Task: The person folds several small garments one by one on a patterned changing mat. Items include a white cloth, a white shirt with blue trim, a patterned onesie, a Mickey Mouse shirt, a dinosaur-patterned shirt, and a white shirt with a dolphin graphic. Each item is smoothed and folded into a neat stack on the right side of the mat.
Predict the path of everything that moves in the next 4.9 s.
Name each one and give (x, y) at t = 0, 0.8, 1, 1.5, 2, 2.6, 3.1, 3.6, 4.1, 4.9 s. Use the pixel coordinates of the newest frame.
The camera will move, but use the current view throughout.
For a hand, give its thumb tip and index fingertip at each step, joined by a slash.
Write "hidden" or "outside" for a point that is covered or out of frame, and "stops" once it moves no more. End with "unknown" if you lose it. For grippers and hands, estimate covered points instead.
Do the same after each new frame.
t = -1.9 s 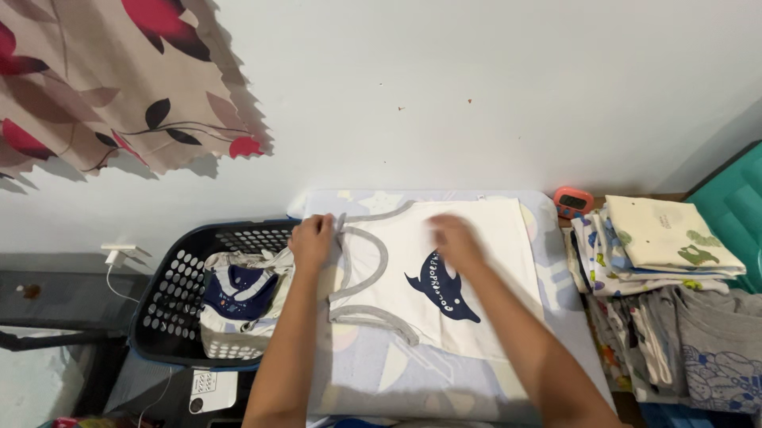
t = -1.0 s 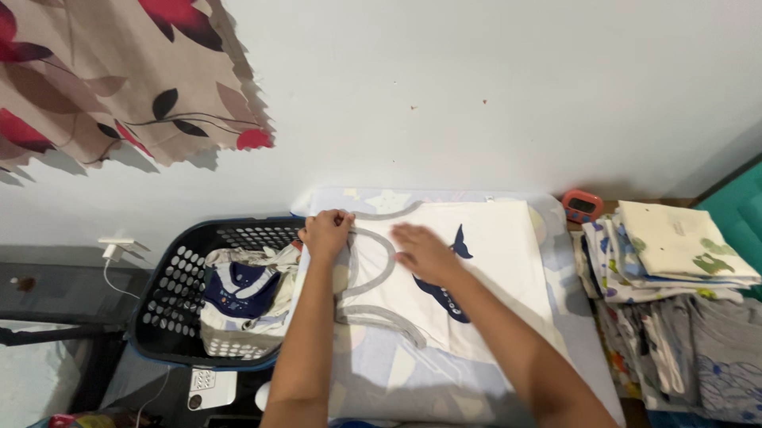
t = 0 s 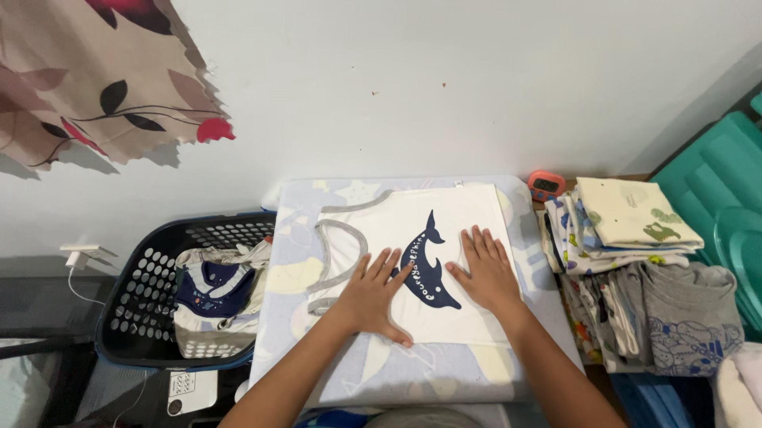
white tank top with dolphin graphic: (419, 262) (412, 244) (426, 172) (409, 260) (410, 265) (407, 250) (405, 248) (395, 242) (397, 232) (399, 226)
left hand: (406, 347)/(403, 265) (351, 204)/(346, 186) (327, 152)/(323, 141) (333, 282)/(330, 259) (382, 204)/(372, 193) (391, 209)/(384, 185) (327, 211)/(302, 184) (380, 320)/(381, 253) (368, 280)/(362, 267) (372, 239)/(354, 244)
right hand: (450, 264)/(467, 232) (486, 170)/(487, 168) (542, 126)/(560, 109) (504, 243)/(492, 232) (462, 204)/(473, 194) (466, 187)/(480, 171) (473, 204)/(471, 192) (424, 285)/(427, 244) (480, 285)/(474, 270) (478, 229)/(485, 229)

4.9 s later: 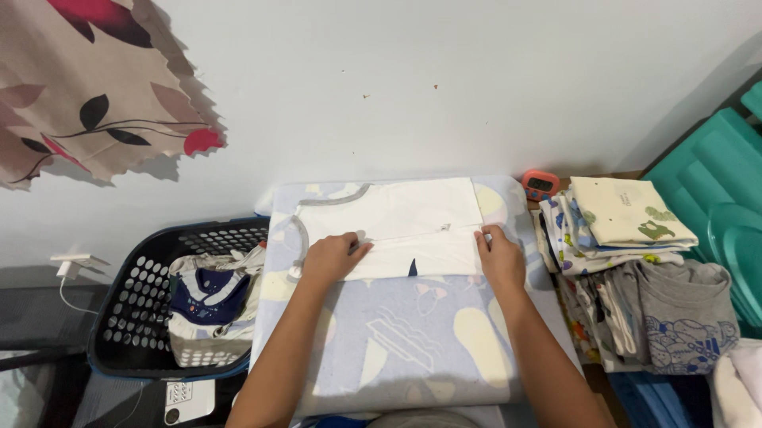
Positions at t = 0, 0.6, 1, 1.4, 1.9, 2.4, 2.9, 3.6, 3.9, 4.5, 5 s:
white tank top with dolphin graphic: (396, 232) (394, 229) (391, 227) (393, 225) (391, 230) (395, 234) (397, 242) stops
left hand: (370, 246)/(352, 251) (321, 256)/(307, 255) (388, 259)/(385, 254) (392, 272)/(388, 238) (333, 272)/(320, 240) (371, 203)/(361, 189) (350, 237)/(353, 232) (330, 247)/(326, 232) (350, 237)/(344, 212) (317, 248)/(302, 221) (385, 250)/(381, 223)
right hand: (477, 234)/(484, 233) (477, 236)/(486, 234) (410, 255)/(405, 250) (415, 267)/(414, 235) (457, 239)/(460, 227) (459, 196)/(472, 192) (484, 242)/(480, 228) (484, 242)/(481, 237) (448, 224)/(439, 216) (452, 227)/(479, 201) (463, 232)/(479, 233)

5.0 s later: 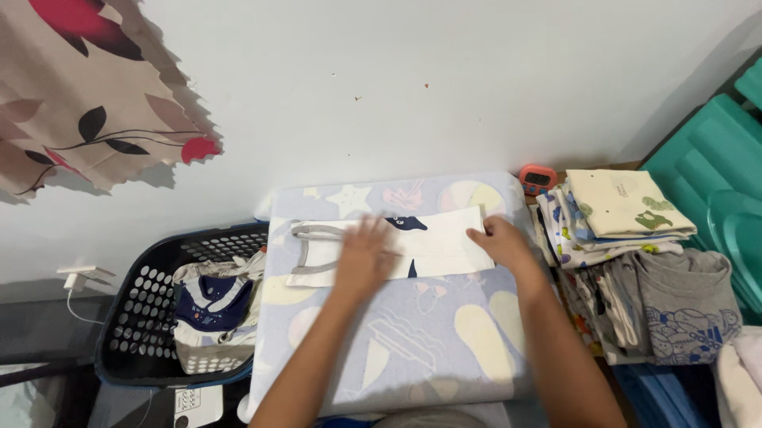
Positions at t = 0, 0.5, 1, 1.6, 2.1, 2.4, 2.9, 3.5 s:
white tank top with dolphin graphic: (396, 247) (364, 250) (356, 255) (363, 255) (361, 256) (363, 257) (353, 252) (315, 252)
left hand: (388, 253)/(383, 226) (359, 233)/(361, 217) (382, 245)/(375, 228) (378, 226)/(364, 226) (358, 225)/(352, 210) (399, 254)/(389, 226) (364, 234)/(367, 217) (277, 240)/(274, 222)
right hand: (465, 232)/(481, 233) (381, 232)/(388, 234) (389, 245)/(394, 215) (381, 255)/(398, 218) (380, 259)/(392, 225) (408, 247)/(408, 218) (382, 239)/(389, 207) (313, 279)/(319, 239)

